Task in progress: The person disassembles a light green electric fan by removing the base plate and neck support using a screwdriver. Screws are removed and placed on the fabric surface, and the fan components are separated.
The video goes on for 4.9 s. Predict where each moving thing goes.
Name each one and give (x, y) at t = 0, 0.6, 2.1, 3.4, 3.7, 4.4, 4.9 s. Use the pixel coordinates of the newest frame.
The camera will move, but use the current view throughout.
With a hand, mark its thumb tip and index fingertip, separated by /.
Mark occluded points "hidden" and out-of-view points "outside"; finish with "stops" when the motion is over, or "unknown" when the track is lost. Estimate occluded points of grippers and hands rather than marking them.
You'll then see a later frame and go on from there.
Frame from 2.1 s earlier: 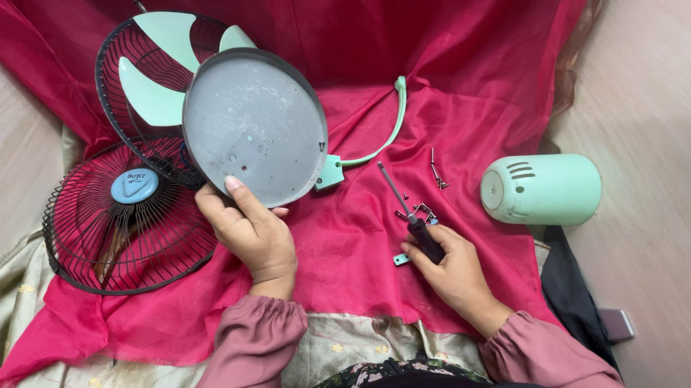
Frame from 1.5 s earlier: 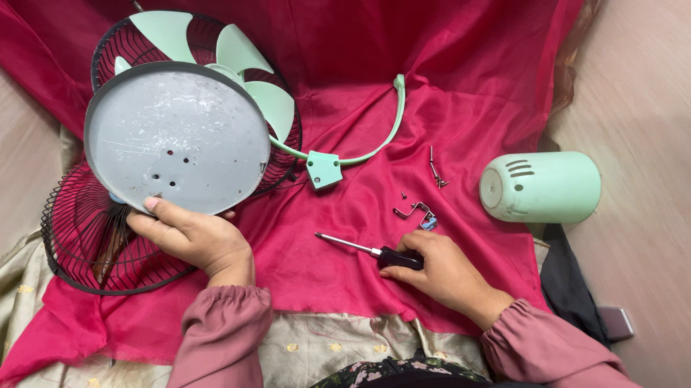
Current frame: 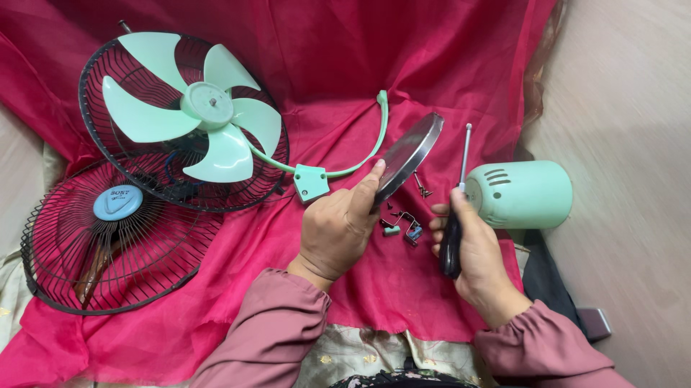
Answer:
round grey metal base plate: (408, 158) (422, 185) (367, 200) (341, 171) (259, 131) (47, 187) (100, 203)
black-handled screwdriver: (456, 210) (496, 200) (443, 208) (418, 224) (415, 229) (420, 238) (431, 242)
left hand: (376, 206)/(383, 166) (379, 256)/(363, 197) (320, 205)/(332, 202) (309, 207)/(307, 186) (249, 180)/(236, 164) (48, 216)/(17, 225) (132, 203)/(103, 238)
right hand: (460, 194)/(437, 207) (470, 188)/(481, 189) (421, 205)/(420, 208) (396, 211)/(395, 227) (395, 225)/(393, 238) (398, 242)/(411, 252) (409, 243)/(420, 255)

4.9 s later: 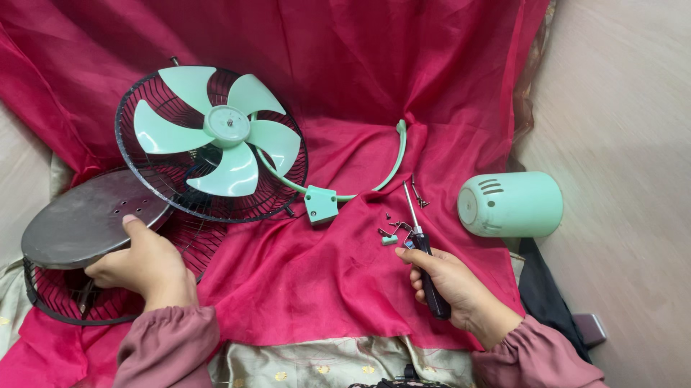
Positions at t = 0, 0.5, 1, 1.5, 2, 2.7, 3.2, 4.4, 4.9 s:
black-handled screwdriver: (423, 250) (422, 248) (418, 253) (413, 256) (415, 255) (417, 253) (409, 249) (361, 257) (366, 245)
light green U-shaped neck support: (321, 203) (321, 203) (319, 199) (319, 196) (336, 193) (398, 200) (322, 208) stops
left hand: (128, 217)/(99, 252) (174, 207)/(157, 188) (332, 215)/(302, 192) (343, 207)/(301, 197) (326, 171)/(326, 197) (391, 177)/(391, 177) (319, 198)/(305, 191) (315, 196)/(302, 185) (315, 195)/(304, 183)
right hand: (402, 251)/(413, 263) (395, 260)/(406, 263) (398, 264)/(404, 274) (396, 266)/(405, 275) (398, 264)/(402, 271) (401, 260)/(405, 267) (411, 260)/(398, 245) (360, 265)/(354, 238) (393, 232)/(381, 223)

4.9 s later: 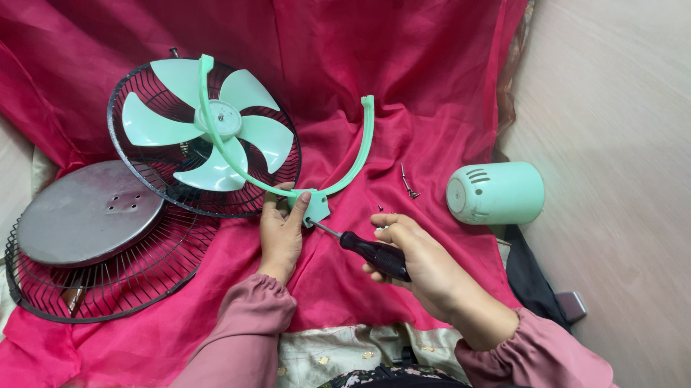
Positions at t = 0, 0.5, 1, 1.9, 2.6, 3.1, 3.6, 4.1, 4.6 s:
black-handled screwdriver: (357, 244) (360, 225) (362, 227) (364, 222) (355, 233) (366, 224) (363, 229) (355, 243) (353, 240)
light green U-shaped neck support: (313, 204) (313, 202) (311, 200) (311, 205) (310, 205) (310, 206) (314, 210) (302, 201) (293, 194)
left hand: (305, 195)/(293, 183) (306, 194)/(293, 183) (305, 194)/(291, 182) (305, 200)/(292, 188) (305, 200)/(292, 188) (316, 221)/(293, 196) (318, 221)/(298, 218) (304, 209)/(293, 207) (291, 206)/(284, 201)
right hand: (384, 229)/(372, 221) (364, 239)/(384, 180) (388, 215)/(417, 161) (377, 230)/(371, 199) (376, 219)/(375, 210) (375, 230)/(381, 195) (390, 205)/(375, 203) (374, 252)/(375, 246) (373, 254)/(376, 265)

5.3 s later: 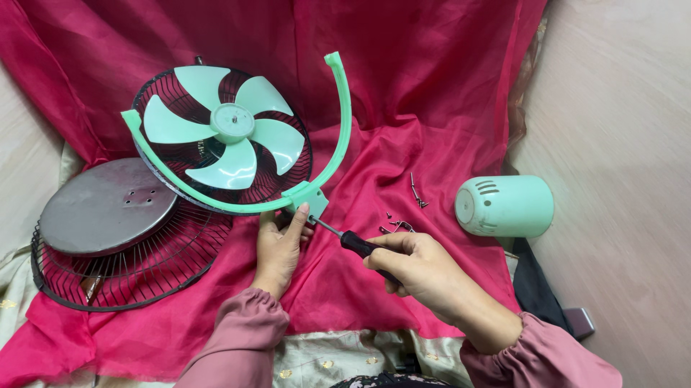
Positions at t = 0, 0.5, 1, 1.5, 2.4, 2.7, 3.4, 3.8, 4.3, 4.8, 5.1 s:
black-handled screwdriver: (355, 244) (356, 243) (352, 242) (361, 222) (361, 221) (360, 221) (361, 216) (358, 227) (369, 225) (367, 227) (363, 229)
right hand: (371, 259)/(367, 260) (371, 266)/(368, 255) (366, 262)/(364, 251) (358, 233)/(378, 186) (387, 200)/(400, 171) (384, 205)/(423, 162) (389, 207)/(383, 184) (392, 213)/(389, 211) (391, 227)/(394, 212) (389, 215)/(398, 198) (373, 228)/(403, 180)

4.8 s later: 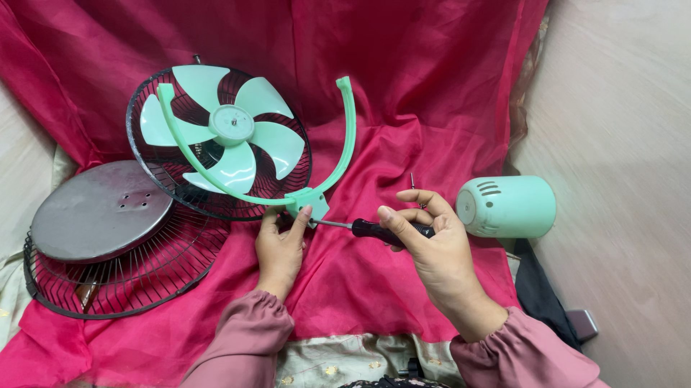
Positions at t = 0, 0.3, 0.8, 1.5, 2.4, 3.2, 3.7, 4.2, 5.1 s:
light green U-shaped neck support: (307, 203) (309, 203) (309, 203) (313, 199) (319, 198) (314, 197) (313, 198) (318, 194) (317, 189)
left hand: (307, 210)/(296, 205) (313, 213)/(295, 208) (314, 214)/(294, 208) (317, 208)/(297, 204) (322, 212)/(304, 207) (323, 213)/(308, 204) (327, 215)/(309, 211) (326, 211)/(305, 204) (322, 195)/(315, 211)
right hand: (390, 216)/(398, 198) (374, 230)/(403, 180) (400, 202)/(380, 236) (374, 242)/(376, 226) (393, 226)/(390, 204) (385, 240)/(384, 233) (386, 255)/(385, 237) (386, 250)/(387, 234) (392, 242)/(387, 239)

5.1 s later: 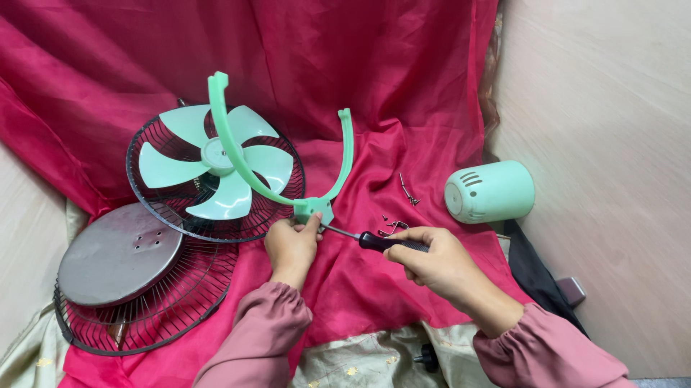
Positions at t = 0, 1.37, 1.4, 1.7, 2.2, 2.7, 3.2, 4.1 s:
black-handled screwdriver: (373, 241) (352, 238) (352, 238) (343, 233) (339, 228) (333, 218) (337, 202) (342, 203)
light green U-shaped neck support: (313, 209) (289, 194) (288, 195) (287, 197) (287, 198) (286, 202) stops
left hand: (319, 214)/(313, 230) (282, 195)/(275, 201) (282, 196)/(275, 202) (281, 198)/(276, 203) (281, 200)/(276, 204) (283, 202)/(276, 207) (284, 202)/(283, 210) (288, 207)/(283, 212)
right hand: (390, 252)/(386, 250) (369, 252)/(364, 246) (367, 252)/(363, 246) (357, 247)/(357, 241) (354, 243)/(353, 232) (349, 198)/(354, 212) (352, 200)/(357, 150) (357, 205)/(359, 173)

